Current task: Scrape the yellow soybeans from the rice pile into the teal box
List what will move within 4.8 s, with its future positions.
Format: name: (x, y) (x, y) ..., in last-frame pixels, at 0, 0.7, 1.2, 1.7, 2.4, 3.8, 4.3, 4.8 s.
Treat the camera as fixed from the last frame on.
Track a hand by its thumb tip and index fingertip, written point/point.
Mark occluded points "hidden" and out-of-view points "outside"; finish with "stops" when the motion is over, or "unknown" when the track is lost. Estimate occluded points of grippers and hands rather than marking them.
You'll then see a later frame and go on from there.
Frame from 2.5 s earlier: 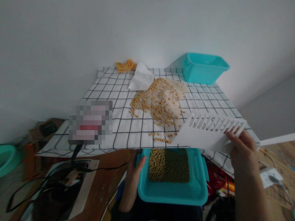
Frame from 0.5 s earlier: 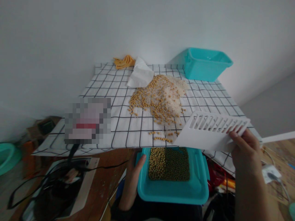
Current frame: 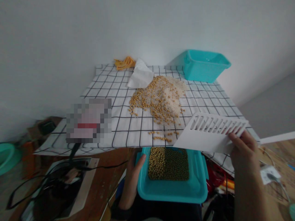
white slotted plastic scraper: (211, 133) (208, 128) (208, 128) (208, 126) (206, 128) (203, 125) (204, 125) (196, 121)
teal box with yellow and green beans: (172, 173) (172, 172) (172, 172) (172, 173) (172, 173) (172, 171) (172, 167) (173, 163)
right hand: (229, 134)/(227, 130) (228, 130)/(226, 130) (227, 129)/(226, 128) (227, 128)/(225, 128) (225, 129)/(224, 127) (223, 127)/(221, 125) (228, 129)/(223, 123) (217, 121)/(214, 118)

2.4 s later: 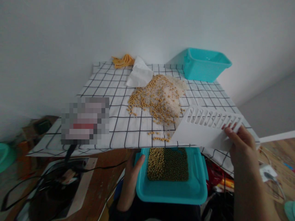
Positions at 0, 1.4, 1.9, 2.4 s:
white slotted plastic scraper: (206, 128) (203, 125) (204, 126) (196, 121)
teal box with yellow and green beans: (171, 174) (171, 172) (172, 168) (172, 164)
right hand: (225, 129)/(224, 127) (223, 127)/(221, 125) (229, 129)/(224, 123) (217, 121)/(215, 118)

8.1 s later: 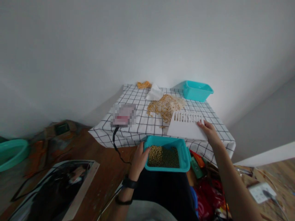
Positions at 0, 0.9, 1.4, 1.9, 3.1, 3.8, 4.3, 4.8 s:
white slotted plastic scraper: (186, 126) (191, 118) (189, 119) (185, 123) hidden (203, 139) (201, 140) (200, 140)
teal box with yellow and green beans: (166, 154) (165, 162) (166, 157) (166, 152) (161, 153) (162, 155) stops
loose yellow soybeans: (164, 127) (164, 127) (164, 127) (164, 127) hidden (174, 132) stops
left hand: (149, 147)/(149, 143) (146, 147)/(144, 142) (150, 144)/(148, 140) (148, 141)/(145, 139) (145, 140)/(141, 138) stops
right hand: (198, 123)/(196, 124) (200, 120)/(200, 119) (199, 121)/(199, 119) (192, 125)/(194, 125) unknown

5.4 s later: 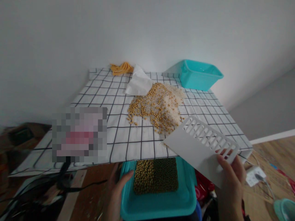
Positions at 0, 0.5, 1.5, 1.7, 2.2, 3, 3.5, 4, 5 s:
white slotted plastic scraper: (201, 149) (202, 149) (195, 153) (194, 153) (187, 152) (197, 133) (186, 125) (181, 124) (178, 132)
loose yellow soybeans: (165, 143) (165, 145) (154, 150) (154, 150) (155, 141) (157, 129) (152, 128) (151, 128) (144, 138)
right hand: (219, 155)/(220, 155) (220, 157)/(222, 157) (212, 159)/(214, 159) (211, 160)/(214, 160) (206, 156)/(209, 158) (211, 141)/(215, 142) (198, 135)/(200, 136) (191, 133)/(192, 133) (192, 141)/(193, 141)

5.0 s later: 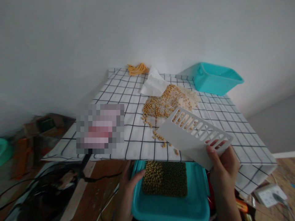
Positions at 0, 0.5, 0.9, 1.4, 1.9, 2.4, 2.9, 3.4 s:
white slotted plastic scraper: (194, 136) (195, 139) (202, 144) (202, 145) (204, 148) (204, 149) (197, 146) (199, 149)
loose yellow soybeans: (160, 138) (160, 141) (160, 142) (161, 143) (160, 145) (162, 149) (160, 149) (157, 140)
right hand: (208, 147)/(210, 147) (212, 149)/(212, 148) (218, 153)/(219, 153) (219, 154)/(222, 156) (221, 156)/(226, 159) (221, 158)/(225, 161) (214, 150)/(216, 150) (218, 151)/(218, 149)

